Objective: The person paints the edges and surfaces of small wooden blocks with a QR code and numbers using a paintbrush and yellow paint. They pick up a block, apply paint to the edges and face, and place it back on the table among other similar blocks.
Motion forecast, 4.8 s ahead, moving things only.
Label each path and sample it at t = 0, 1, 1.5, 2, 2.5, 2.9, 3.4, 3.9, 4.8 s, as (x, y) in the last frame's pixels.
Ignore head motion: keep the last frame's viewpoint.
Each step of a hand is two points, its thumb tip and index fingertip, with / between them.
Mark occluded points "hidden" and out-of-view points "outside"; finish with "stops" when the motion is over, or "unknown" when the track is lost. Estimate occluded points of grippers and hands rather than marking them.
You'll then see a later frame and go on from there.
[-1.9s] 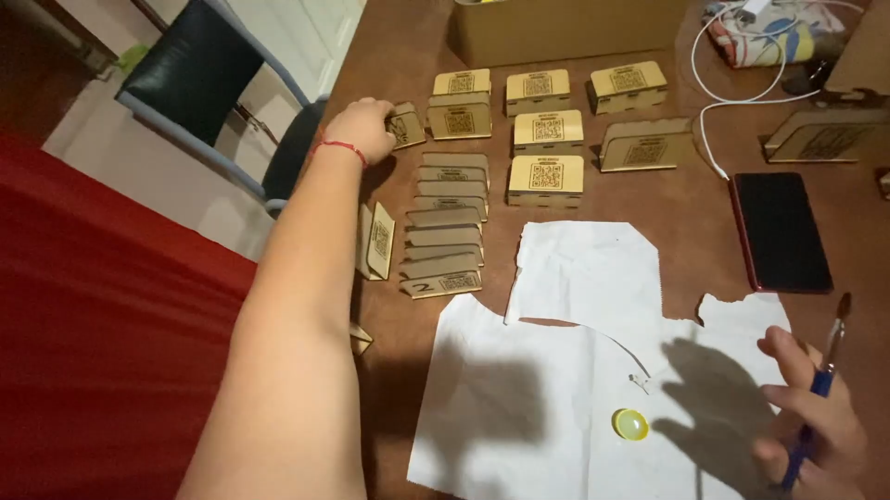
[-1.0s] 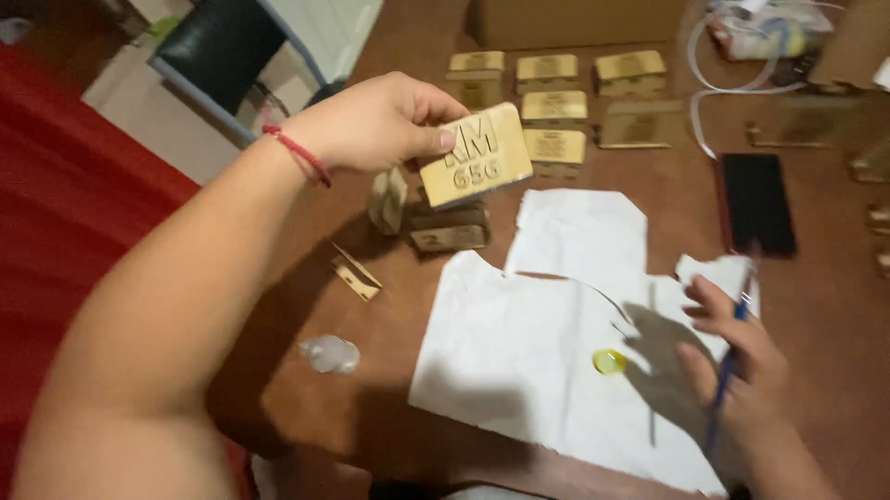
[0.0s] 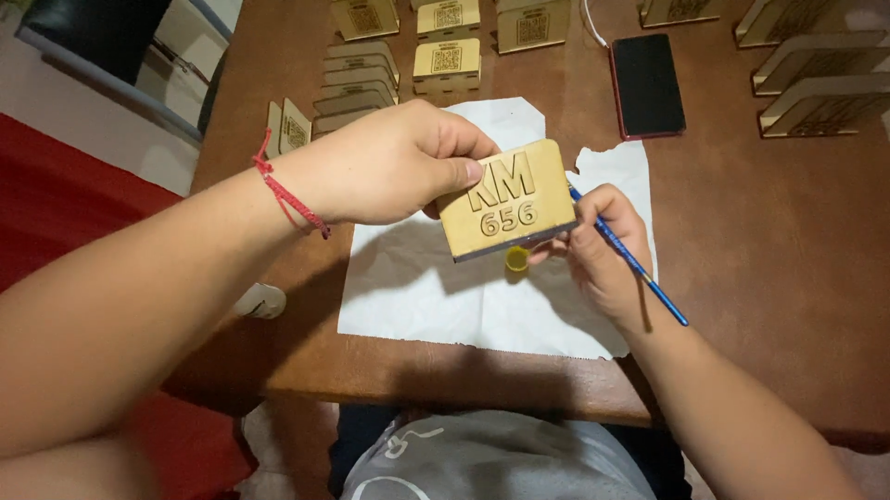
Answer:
blue paintbrush: (622, 250) (610, 248) (604, 248) (599, 247) (626, 254) (619, 258) (610, 259) (605, 264) (632, 306)
wooden QR code holder engraved KM 656: (506, 200) (504, 206) (507, 207) (499, 212) (512, 223) (500, 224) (492, 225) (489, 231) (453, 257)
left hand: (483, 172)/(504, 194) (532, 189)/(475, 201) (544, 217)/(479, 198) (528, 143)/(465, 190) (482, 259)/(475, 259) (474, 245)/(476, 246) (465, 243)/(469, 243) (470, 246)/(475, 251) (434, 269)/(428, 274)
right hand: (576, 229)/(577, 225) (550, 233)/(580, 239) (546, 239)/(577, 239) (540, 239)/(575, 239) (567, 280)/(614, 253) (559, 283)/(604, 260) (546, 288)/(592, 265) (539, 291)/(581, 270) (592, 294)/(555, 268)

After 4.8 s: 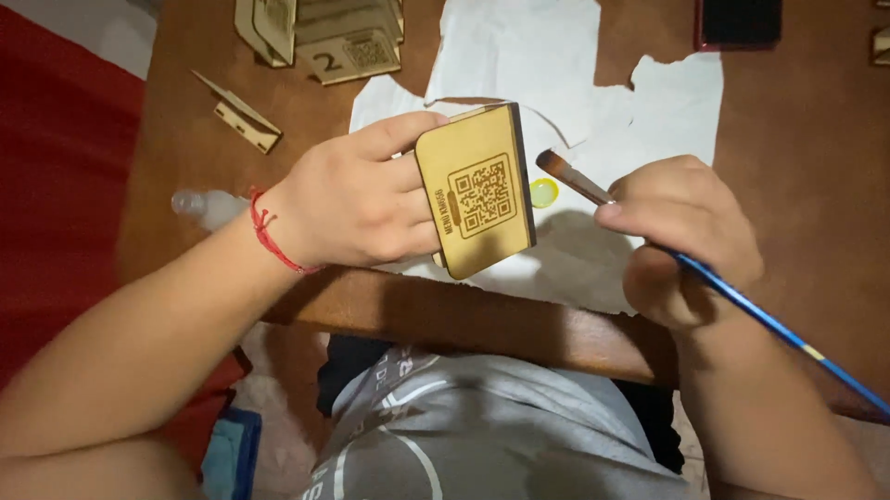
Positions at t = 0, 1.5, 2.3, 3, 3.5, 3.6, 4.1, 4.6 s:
blue paintbrush: (709, 278) (682, 313) (665, 247) (653, 331) (663, 326) (671, 288) (672, 289) (664, 299)
wooden QR code holder engraved KM 656: (476, 190) (511, 243) (490, 228) (495, 234) (410, 193) (400, 188) (389, 170) (368, 131)
left hand: (452, 205)/(441, 209) (503, 260)/(482, 259) (482, 241)/(462, 235) (474, 238)/(481, 237) (391, 252)/(395, 213) (368, 225)/(362, 209) (358, 207)/(361, 195) (357, 158)/(361, 141)
right hand: (660, 258)/(606, 217) (588, 234)/(573, 221) (544, 260)/(542, 259) (567, 238)/(564, 247) (609, 334)/(582, 303) (643, 307)/(614, 281) (625, 289)/(608, 268) (604, 297)/(599, 275)

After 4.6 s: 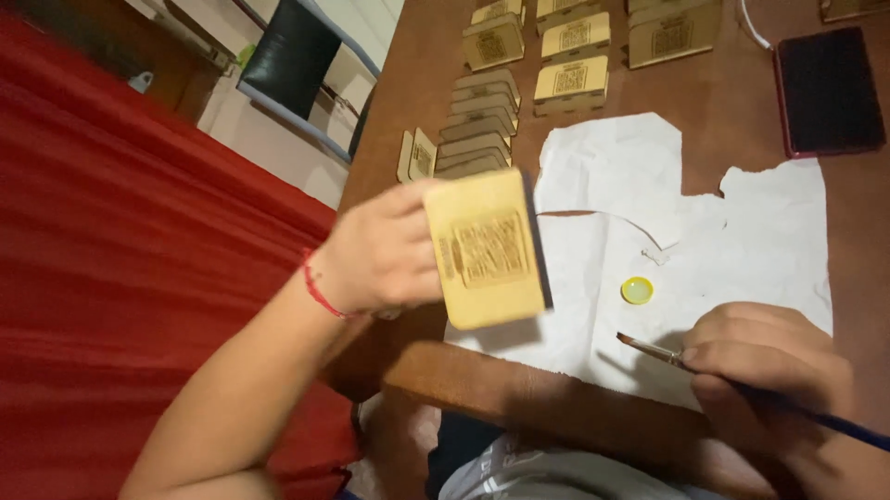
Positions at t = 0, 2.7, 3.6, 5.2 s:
blue paintbrush: (758, 392) (748, 345) (778, 275) (536, 367)
wooden QR code holder engraved KM 656: (487, 249) (449, 7) stops
left hand: (479, 265)/(482, 254) (408, 64)/(381, 79) (495, 364)/(545, 330) (385, 354)/(438, 237)
right hand: (694, 385)/(687, 364) (748, 359)/(751, 344) (748, 244)/(745, 224) (544, 432)/(532, 388)

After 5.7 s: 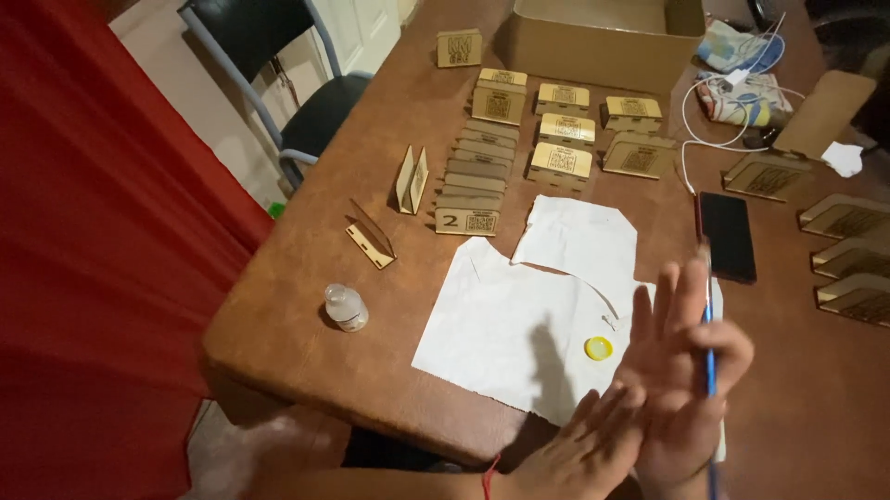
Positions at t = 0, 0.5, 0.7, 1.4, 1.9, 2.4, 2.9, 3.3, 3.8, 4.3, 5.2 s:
blue paintbrush: (711, 368) (548, 433) (670, 433) outside (727, 389) (676, 308) (676, 321) (682, 326) (692, 323) (708, 325) (708, 324)
wooden QR code holder with number 2: (466, 221) (466, 221) (466, 221) (474, 222) (590, 261) (625, 279) (622, 287) (623, 289) (649, 287) stops
left hand: (621, 476)/(640, 421) (519, 392)/(505, 296) (495, 324)/(504, 301) (446, 227)/(451, 232) (571, 259)/(580, 262) (615, 296)/(639, 264) (604, 299)/(629, 266) (603, 302)/(629, 264) (604, 308)/(642, 291) (616, 300)/(636, 274) (615, 301)/(638, 275)
right hand: (667, 379)/(687, 354) (542, 494)/outside (657, 482)/(653, 468) (730, 460)/(710, 444) (690, 359)/(716, 306) (660, 289)/(676, 249) (655, 296)/(665, 255) (656, 301)/(670, 257) (667, 314)/(697, 263) (682, 293)/(687, 260) (682, 291)/(684, 258)

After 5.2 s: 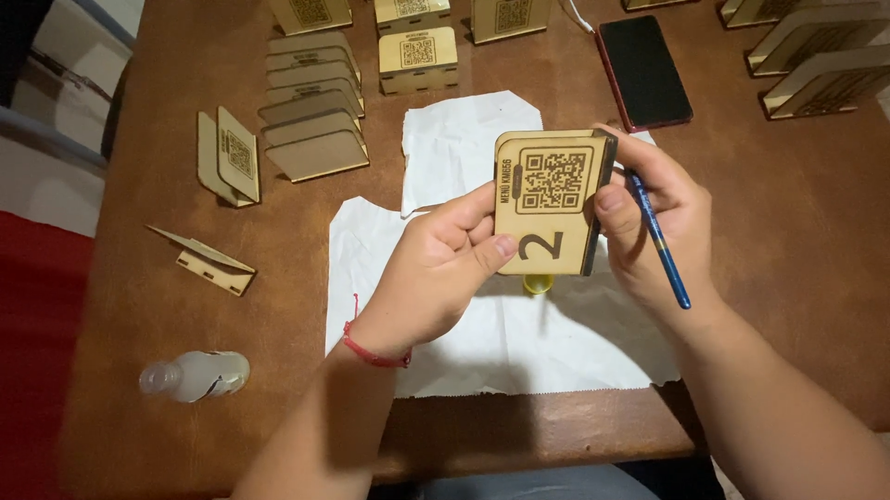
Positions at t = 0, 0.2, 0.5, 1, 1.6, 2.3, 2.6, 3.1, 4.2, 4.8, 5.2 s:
blue paintbrush: (648, 219) (648, 219) (651, 224) (652, 223) (651, 222) (694, 268) (690, 272) (685, 261) (709, 245) (654, 252) (641, 233)
wooden QR code holder with number 2: (552, 203) (554, 202) (551, 203) (550, 203) (552, 205) (537, 225) (535, 225) (528, 228) (508, 180) (521, 187) (522, 188)
left hand: (515, 239)/(537, 185) (517, 238)/(539, 185) (517, 237)/(540, 182) (517, 239)/(542, 184) (516, 239)/(542, 185) (457, 228)/(477, 263) (473, 233)/(487, 254) (487, 257)/(478, 272) (513, 287)/(537, 179) (529, 285)/(545, 204) (529, 290)/(547, 204)
right hand: (599, 190)/(592, 133) (599, 190)/(592, 133) (602, 191)/(591, 135) (603, 193)/(593, 134) (601, 191)/(593, 137) (619, 275)/(616, 267) (611, 275)/(613, 269) (601, 303)/(599, 257) (605, 268)/(604, 262) (571, 269)/(572, 264) (566, 266)/(569, 264)

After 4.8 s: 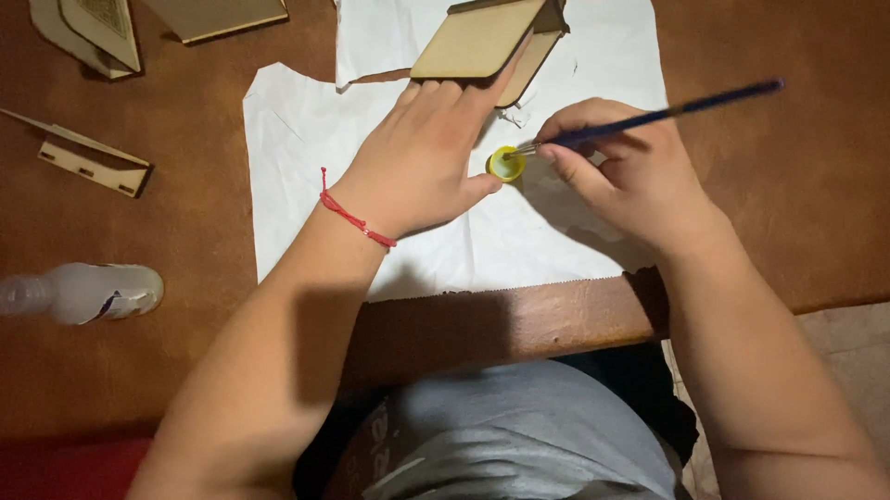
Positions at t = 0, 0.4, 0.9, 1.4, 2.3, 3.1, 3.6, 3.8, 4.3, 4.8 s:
blue paintbrush: (642, 119) (628, 99) (603, 80) (651, 55) outside (629, 106) (646, 106) (696, 64) (695, 55) (706, 82)
wooden QR code holder with number 2: (487, 42) (488, 44) (488, 46) (463, 34) (457, 56) (460, 67) (467, 69) (475, 76) (469, 77) (479, 88)
left hand: (495, 174)/(517, 63) (495, 180)/(518, 65) (500, 181)/(520, 59) (445, 137)/outside (435, 113)/outside (432, 123)/(484, 31) (434, 134)/(491, 41) (434, 137)/(500, 29) (431, 135)/(495, 35) (433, 141)/(510, 37)
right hand: (545, 147)/(546, 141) (539, 145)/(542, 144) (549, 103)/(558, 111) (606, 59)/(606, 79) outside (497, 109)/(503, 102) (500, 96)/(499, 109) (553, 30)/(556, 26) (530, 97)/(549, 92) (575, 39)/(590, 34)

